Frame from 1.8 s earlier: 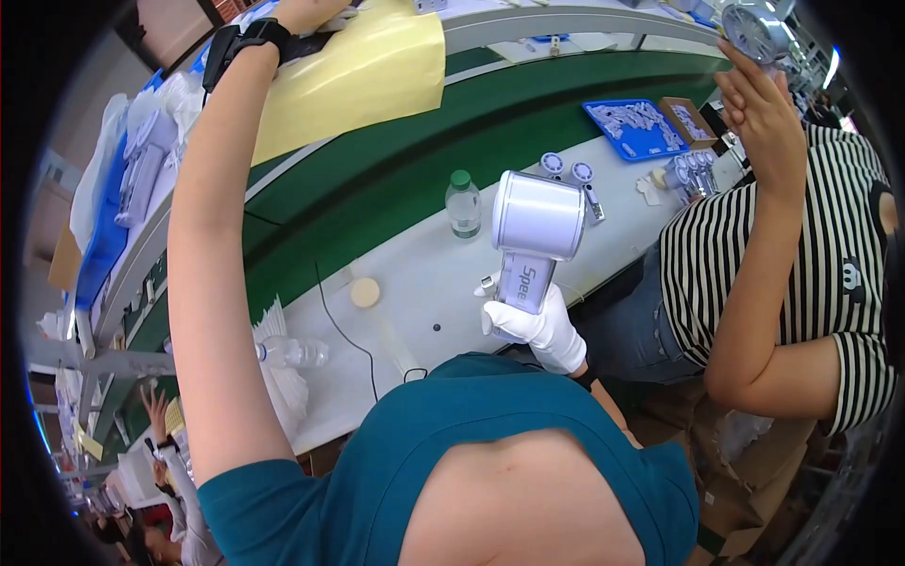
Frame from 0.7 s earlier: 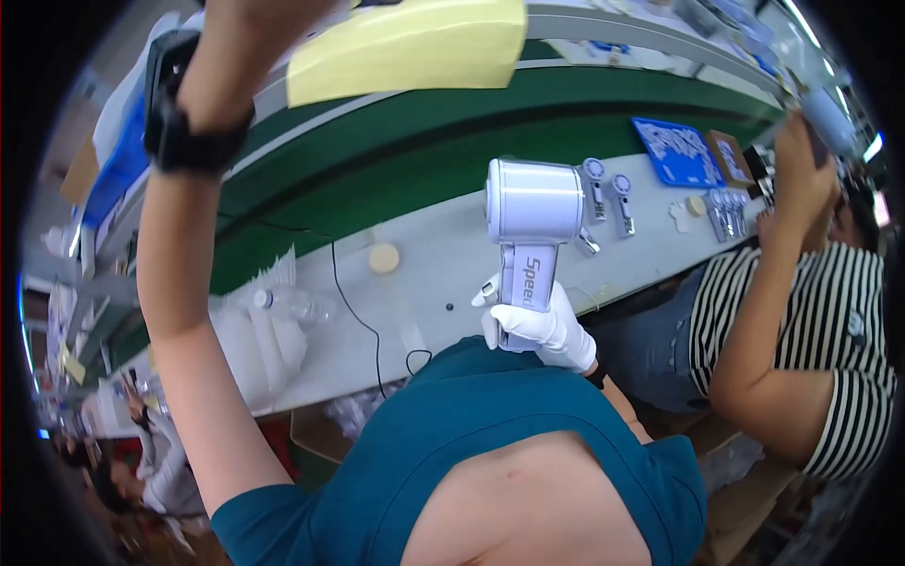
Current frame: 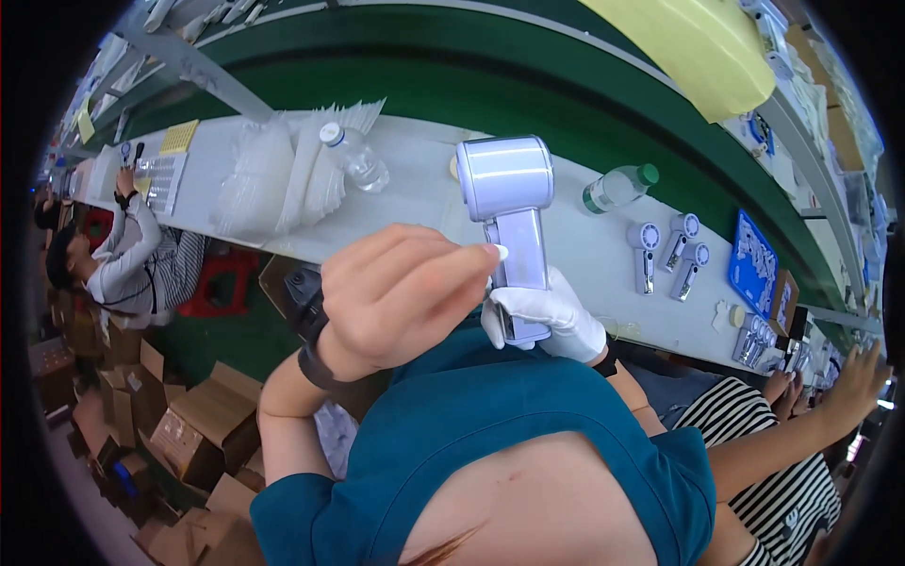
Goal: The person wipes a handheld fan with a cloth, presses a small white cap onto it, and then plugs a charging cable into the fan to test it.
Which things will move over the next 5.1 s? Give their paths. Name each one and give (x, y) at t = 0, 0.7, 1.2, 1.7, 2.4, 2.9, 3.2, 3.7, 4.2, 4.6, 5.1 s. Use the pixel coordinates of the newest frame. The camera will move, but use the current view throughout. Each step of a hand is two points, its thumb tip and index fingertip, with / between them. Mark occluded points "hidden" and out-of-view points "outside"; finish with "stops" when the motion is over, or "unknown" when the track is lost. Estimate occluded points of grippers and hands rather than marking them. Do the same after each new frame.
lavender handheld fan: (513, 226) (503, 238) (507, 246) (568, 231) (544, 237) (517, 239) (530, 243) (598, 288) (557, 283) (500, 262) (489, 266)
small white oval cap: (499, 252) (491, 233) (501, 220) (577, 201) (547, 203) (516, 203) (532, 207) (611, 262) (553, 262) hidden hidden
clear bubble wrap bag: hidden hidden hidden hidden (279, 211) (268, 258) (324, 309) (478, 242) (436, 241) (428, 234) (429, 222)
white charging cable: (636, 323) (486, 268) (573, 256) (462, 269) (416, 294) (376, 311) (425, 317) (603, 322) (566, 305) (595, 288) (563, 320)
left hand: (467, 264)/(475, 262) (477, 246)/(471, 226) (499, 222)/(490, 186) (312, 222)/(296, 208) (278, 226)/(267, 224) (236, 256)/(241, 249) (305, 261)/(306, 266) (429, 208)/(423, 204) (486, 252)/(482, 241) (473, 247)/(472, 248) (478, 240)/(479, 236)
right hand: (501, 293)/(479, 284) (487, 300)/(469, 286) (483, 312)/(481, 294) (544, 275)/(529, 274) (525, 280)/(512, 281) (502, 284)/(495, 287) (513, 288)/(508, 294) (567, 316)/(555, 313) (536, 314)/(535, 310) (504, 296)/(518, 287) (494, 288)/(507, 274)

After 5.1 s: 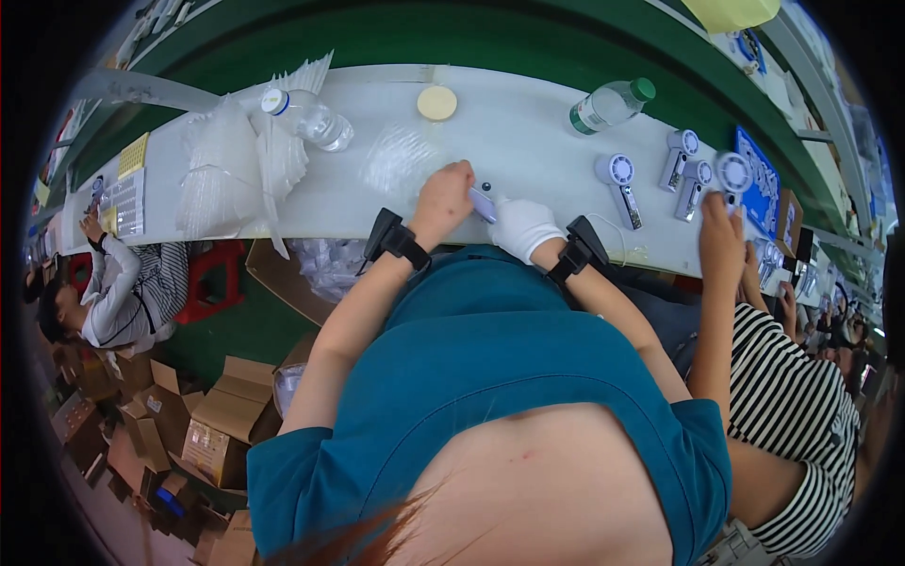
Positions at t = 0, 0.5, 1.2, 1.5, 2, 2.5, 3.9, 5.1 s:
lavender handheld fan: (479, 202) (477, 184) (314, 263) (321, 271) hidden hidden hidden hidden
lavender handheld fan: (621, 185) (621, 185) (620, 181) (603, 183) (521, 191) (508, 205) (530, 179) (539, 191)
clear bubble wrap bag: (406, 167) (454, 153) (308, 268) (317, 274) hidden hidden hidden hidden
left hand: (462, 177)/(464, 173) (454, 170)/(455, 165) (277, 274)/(284, 273) (301, 279)/(301, 282) (486, 207)/(479, 179) (515, 209)/(496, 152) (493, 163)/(523, 129) (488, 184)/(529, 139)
right hand: (488, 225)/(500, 209) (499, 181)/(480, 208) (645, 209)/(651, 194) (610, 200)/(620, 199) (529, 221)/(520, 213) (556, 196)/(540, 187) (507, 209)/(558, 108) (500, 227)/(599, 117)

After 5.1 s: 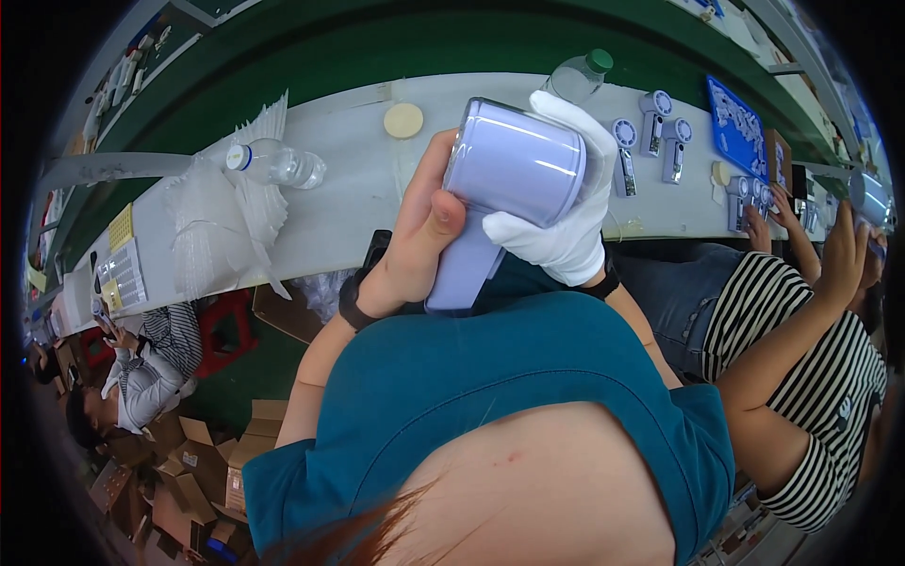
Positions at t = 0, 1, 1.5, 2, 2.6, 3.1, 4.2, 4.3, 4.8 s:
lavender handheld fan: (498, 198) (703, 150) (680, 143) (671, 135) (615, 133) (443, 193) (387, 216) (406, 210) (438, 163)
small white oval cap: hidden hidden hidden hidden (687, 158) (503, 221) (389, 222) (423, 199) (441, 123)
white charging cable: hidden (569, 191) (585, 188) (583, 216) (661, 254) hidden hidden (479, 161) (497, 148)
right hand: (470, 240)/(545, 105) (659, 201)/(657, 160) (655, 209)/(647, 186) (639, 225)/(627, 175) (556, 251)/(558, 161) (476, 291)/(454, 202) (438, 287)/(421, 218) (440, 282)/(428, 220) (454, 229)/(452, 190)

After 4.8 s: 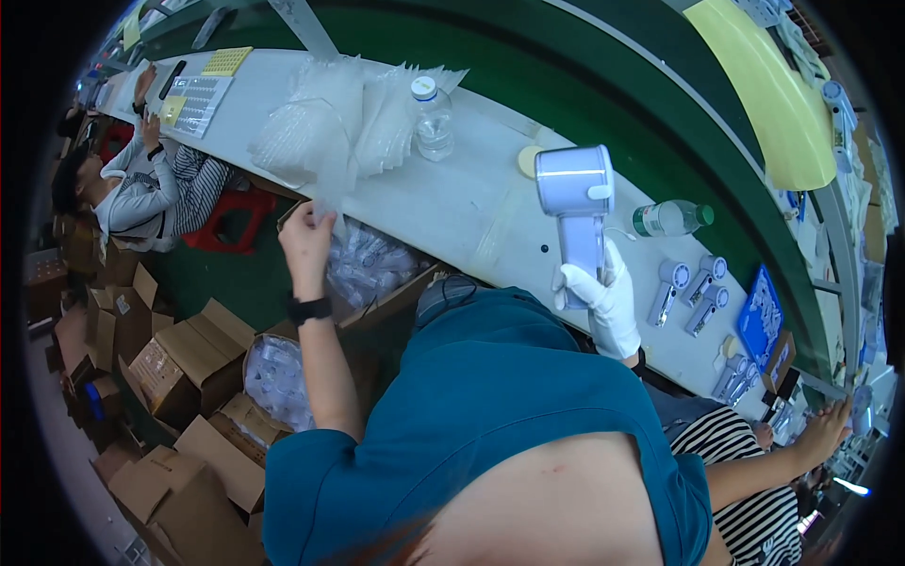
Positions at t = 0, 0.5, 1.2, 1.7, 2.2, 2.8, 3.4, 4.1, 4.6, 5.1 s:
lavender handheld fan: (578, 216) (636, 221) (571, 287) (540, 260) (543, 256) (577, 250) (437, 251) hidden hidden hidden
lavender handheld fan: (667, 291) (667, 291) (667, 291) (667, 291) (667, 291) (667, 291) (670, 283) (647, 282) (626, 294) (638, 322)
small white oval cap: (600, 191) (664, 196) hidden hidden hidden hidden hidden hidden hidden hidden
clear bubble wrap bag: (332, 184) (504, 252) (492, 227) (479, 207) (493, 208) (578, 229) (434, 251) hidden hidden hidden
white charging cable: (617, 233) (571, 275) (608, 252) stops
left hand: (333, 215)/(321, 208) (488, 230)/(497, 223) (529, 250)/(525, 247) (524, 233)/(524, 231) (522, 232)/(523, 229) (550, 259)/(559, 258) (403, 236)/(404, 236) (405, 264)/(408, 267) (622, 313)/(641, 220) (614, 339)/(639, 243)
right hand: (563, 270)/(570, 241) (616, 261)/(614, 245) (563, 313)/(570, 305) (542, 293)/(554, 283) (549, 288)/(560, 283) (574, 266)/(553, 277) (651, 300)/(665, 306) (637, 317)/(620, 301) (567, 334)/(568, 284) (604, 338)/(684, 265)

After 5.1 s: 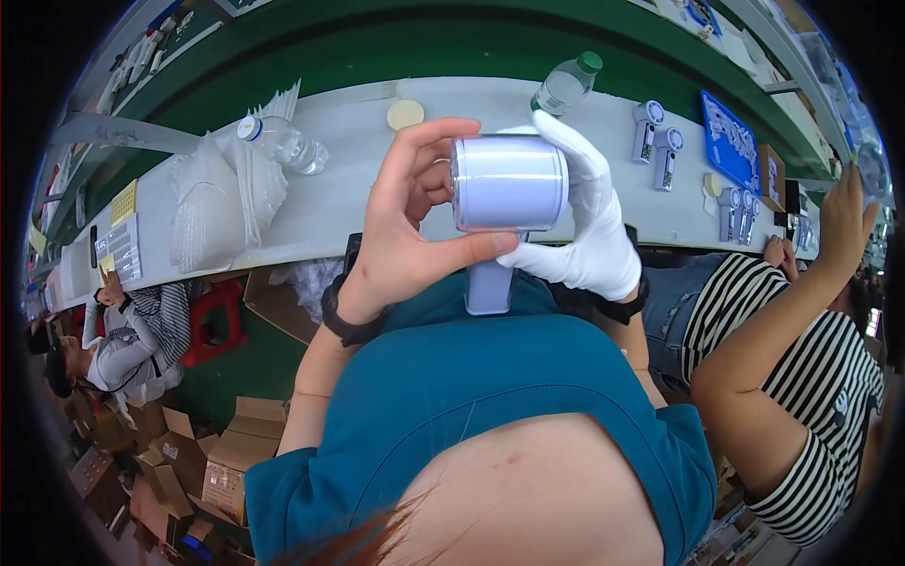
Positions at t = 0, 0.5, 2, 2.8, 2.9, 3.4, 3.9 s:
lavender handheld fan: (503, 215) (498, 218) (695, 130) (716, 172) (708, 176) (616, 119) (428, 136)
small white oval cap: hidden hidden hidden hidden hidden (648, 60) (377, 120)
right hand: (504, 250)/(548, 118) (501, 250)/(483, 196) (633, 165)/(612, 155) (663, 193)/(641, 177) (653, 201)/(633, 184) (542, 185)/(535, 178) (423, 231)/(424, 208)

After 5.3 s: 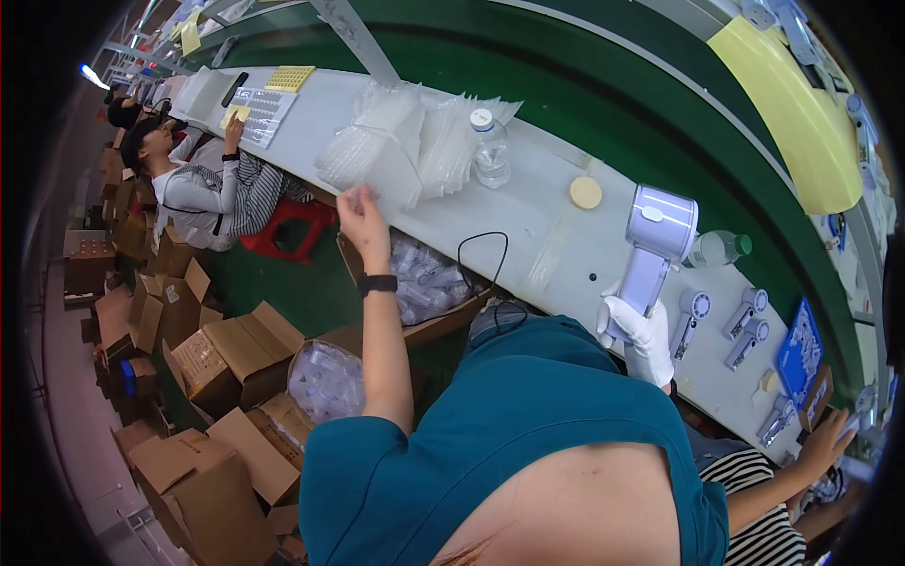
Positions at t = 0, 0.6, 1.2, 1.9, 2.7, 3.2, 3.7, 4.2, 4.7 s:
lavender handheld fan: (652, 255) (669, 270) (634, 307) (571, 290) (499, 272) hidden hidden hidden hidden
lavender handheld fan: (689, 320) (689, 320) (689, 320) (689, 320) (700, 311) (686, 310) (670, 288) (664, 316) (664, 303)
small white oval cap: (652, 214) (676, 225) hidden hidden hidden hidden hidden hidden hidden
clear bubble wrap bag: (389, 177) (549, 267) (542, 245) (519, 245) (497, 274) hidden hidden hidden hidden
left hand: (364, 186)/(364, 189) (543, 241)/(557, 232) (565, 293)/(570, 280) (561, 270)/(561, 268) (487, 261)/(486, 267) (382, 270)/(385, 273) (613, 289)/(611, 229) (654, 339)/(688, 249) (661, 313)/(668, 226)
right hand: (608, 299)/(605, 295) (623, 307)/(620, 302) (607, 340)/(617, 337) (576, 319)/(591, 309) (697, 302)/(696, 297) (679, 314)/(674, 312) (654, 327)/(653, 293) (674, 339)/(625, 314) (659, 308)/(637, 292)

